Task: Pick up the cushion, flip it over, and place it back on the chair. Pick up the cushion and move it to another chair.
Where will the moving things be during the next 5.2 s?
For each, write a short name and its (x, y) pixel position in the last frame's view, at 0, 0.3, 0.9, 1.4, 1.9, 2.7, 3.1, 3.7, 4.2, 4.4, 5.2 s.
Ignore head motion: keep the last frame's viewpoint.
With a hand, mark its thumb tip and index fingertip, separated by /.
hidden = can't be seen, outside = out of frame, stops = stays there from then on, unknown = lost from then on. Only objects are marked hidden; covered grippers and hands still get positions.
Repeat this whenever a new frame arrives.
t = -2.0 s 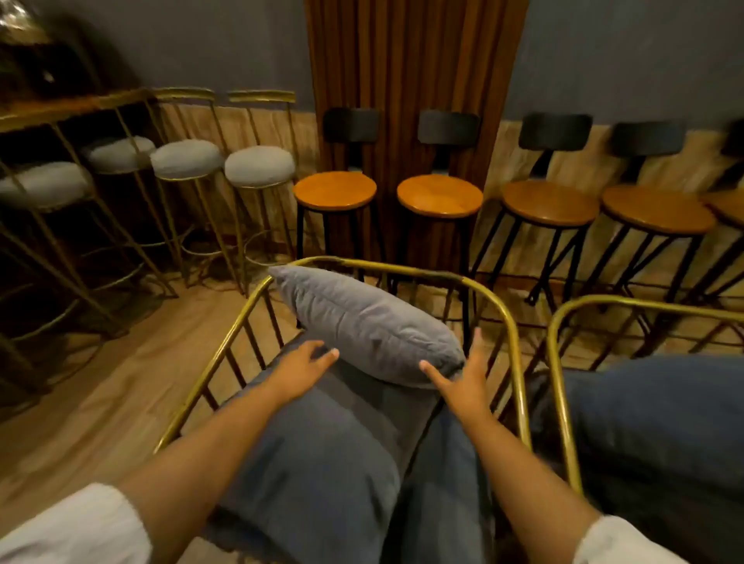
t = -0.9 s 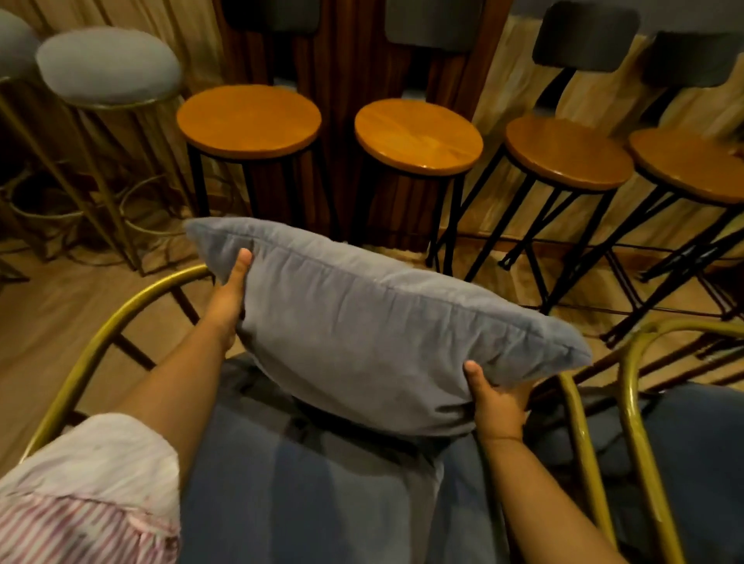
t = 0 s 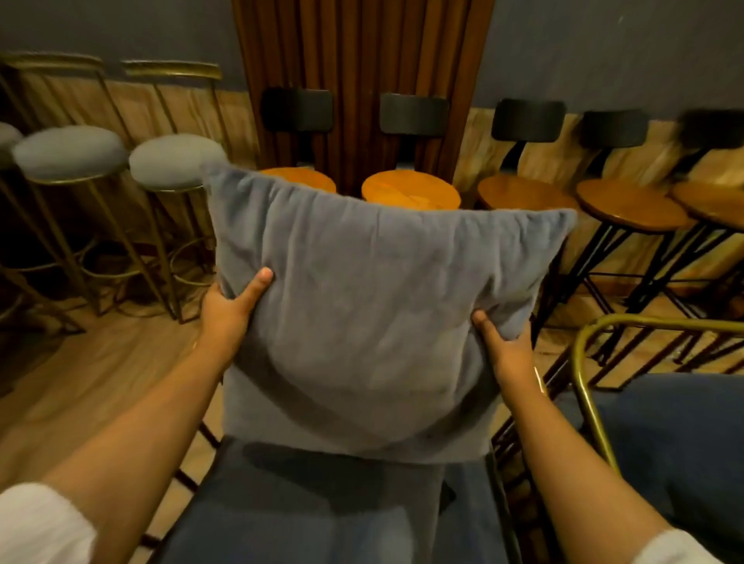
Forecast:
grey square cushion: (372, 320) (356, 359) (429, 326) outside outside outside outside outside stops
grey square cushion: (308, 512) (308, 512) (308, 512) (308, 512) (308, 512) (308, 512) (308, 512) (308, 512) (308, 512) (308, 512) (318, 551)
left hand: (264, 270)/(241, 265) (257, 335)/(232, 338) (323, 291)/(292, 265) outside/(659, 245) outside outside outside outside outside/(353, 498) outside/(233, 522) (225, 510)/(192, 496)
right hand: (472, 310)/(507, 292) (450, 386)/(466, 364) (595, 438)/(630, 381) outside outside outside outside outside (488, 559)/(501, 498) (403, 559)/(426, 509) (390, 510)/(431, 484)

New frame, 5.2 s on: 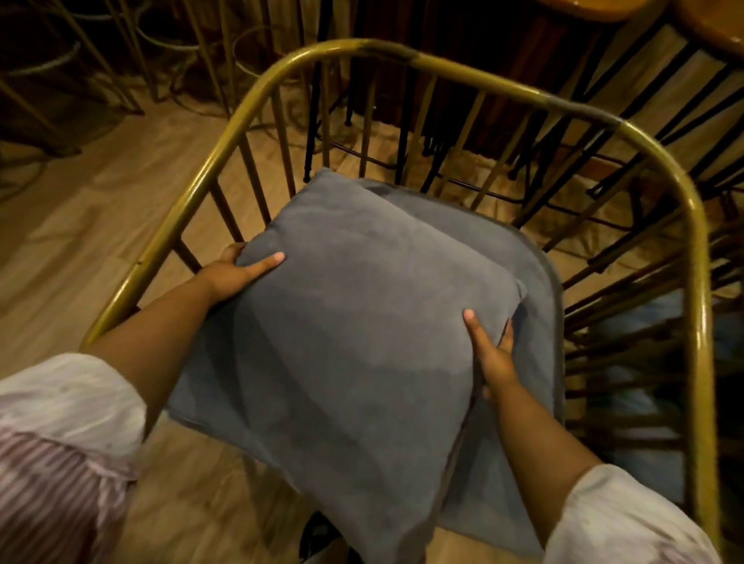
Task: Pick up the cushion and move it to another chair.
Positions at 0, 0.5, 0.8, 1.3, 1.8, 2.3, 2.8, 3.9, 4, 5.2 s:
grey square cushion: outside outside outside outside outside outside outside outside outside (566, 258)
grey square cushion: (355, 349) (394, 375) (378, 373) (392, 387) (393, 330) stops
left hand: (287, 253)/(249, 245) (298, 306)/(258, 294) (299, 305)/(261, 291) (327, 311)/(281, 300) (423, 294)/(359, 279) outside unknown
right hand: (464, 312)/(504, 312) (504, 314)/(561, 298) (489, 324)/(537, 311) (495, 338)/(544, 330) (537, 340)/(523, 360) unknown

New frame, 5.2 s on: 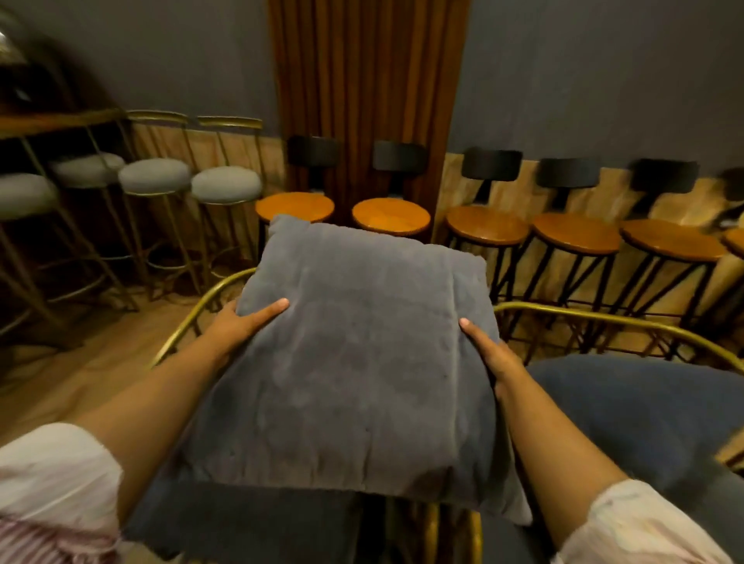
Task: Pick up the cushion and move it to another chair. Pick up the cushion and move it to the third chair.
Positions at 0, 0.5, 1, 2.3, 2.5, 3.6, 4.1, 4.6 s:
grey square cushion: (360, 361) (313, 290) (336, 259) (333, 303) stops
grey square cushion: (639, 407) (639, 407) (639, 407) (639, 407) (639, 407) (562, 406) (529, 373) (497, 363)
left hand: (292, 292)/(265, 286) (248, 254)/(232, 245) (279, 257)/(260, 246) (329, 292)/(323, 306) (380, 312)/(374, 324) (687, 475)/(650, 427) (551, 315)/(545, 305) (528, 308)/(490, 289)
right hand: (459, 315)/(469, 323) (373, 272)/(392, 281) (371, 264)/(393, 266) (394, 315)/(404, 317) (451, 342)/(471, 341) outside (678, 334)/(700, 338) (602, 269)/(627, 267)

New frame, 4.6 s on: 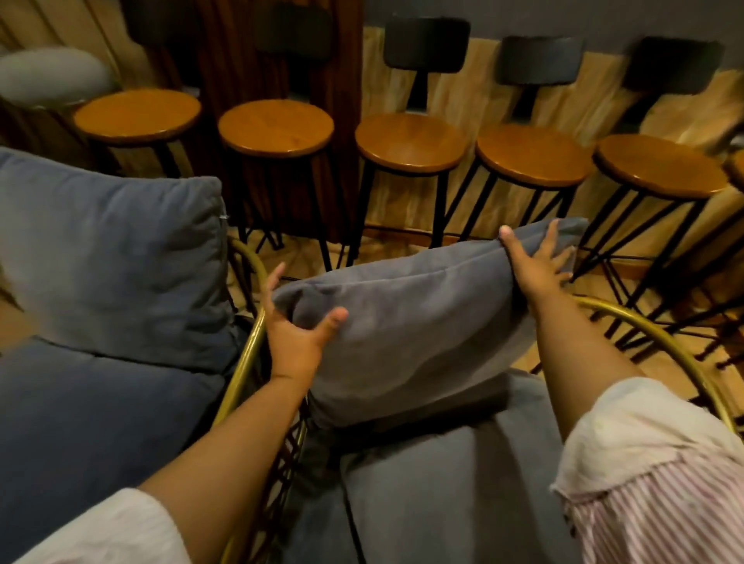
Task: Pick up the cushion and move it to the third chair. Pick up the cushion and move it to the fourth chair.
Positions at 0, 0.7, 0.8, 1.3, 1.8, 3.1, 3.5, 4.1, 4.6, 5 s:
grey square cushion: (413, 326) (412, 327) (407, 323) (339, 310) (25, 319) (84, 410) (14, 390) (39, 389) stops
grey square cushion: (459, 488) (459, 488) (459, 488) (459, 488) (459, 488) (459, 488) (459, 488) (459, 488) outside outside
left hand: (345, 306)/(289, 267) (327, 310)/(302, 308) (321, 310)/(293, 312) outside/(27, 282) unknown
right hand: (504, 227)/(553, 221) (521, 313)/(524, 307) (529, 312)/(529, 300) (570, 221)/(572, 196) outside/(86, 186) (16, 406)/(98, 347) (132, 452)/(187, 418) outside (639, 548)/(668, 558) outside

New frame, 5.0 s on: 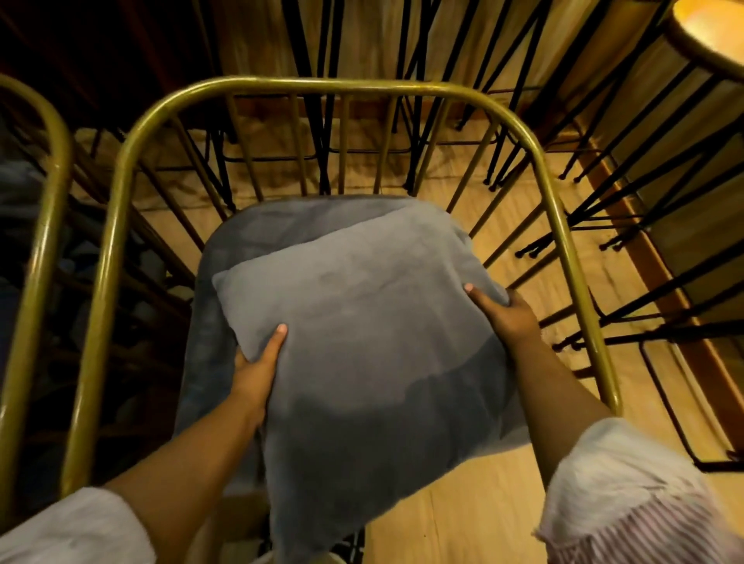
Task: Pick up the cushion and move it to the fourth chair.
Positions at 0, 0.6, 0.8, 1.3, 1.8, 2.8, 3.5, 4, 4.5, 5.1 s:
grey square cushion: outside outside outside outside outside outside outside (285, 201) (354, 61) (341, 152)
grey square cushion: (372, 355) (361, 388) (363, 387) (233, 280) stops
left hand: (283, 323)/(257, 330) (272, 349)/(239, 341) (273, 353)/(232, 344) (211, 376)/(199, 343) outside outside unknown
right hand: (469, 277)/(493, 287) (460, 351)/(488, 353) (459, 353)/(484, 361) (335, 369)/(357, 364) outside outside unknown

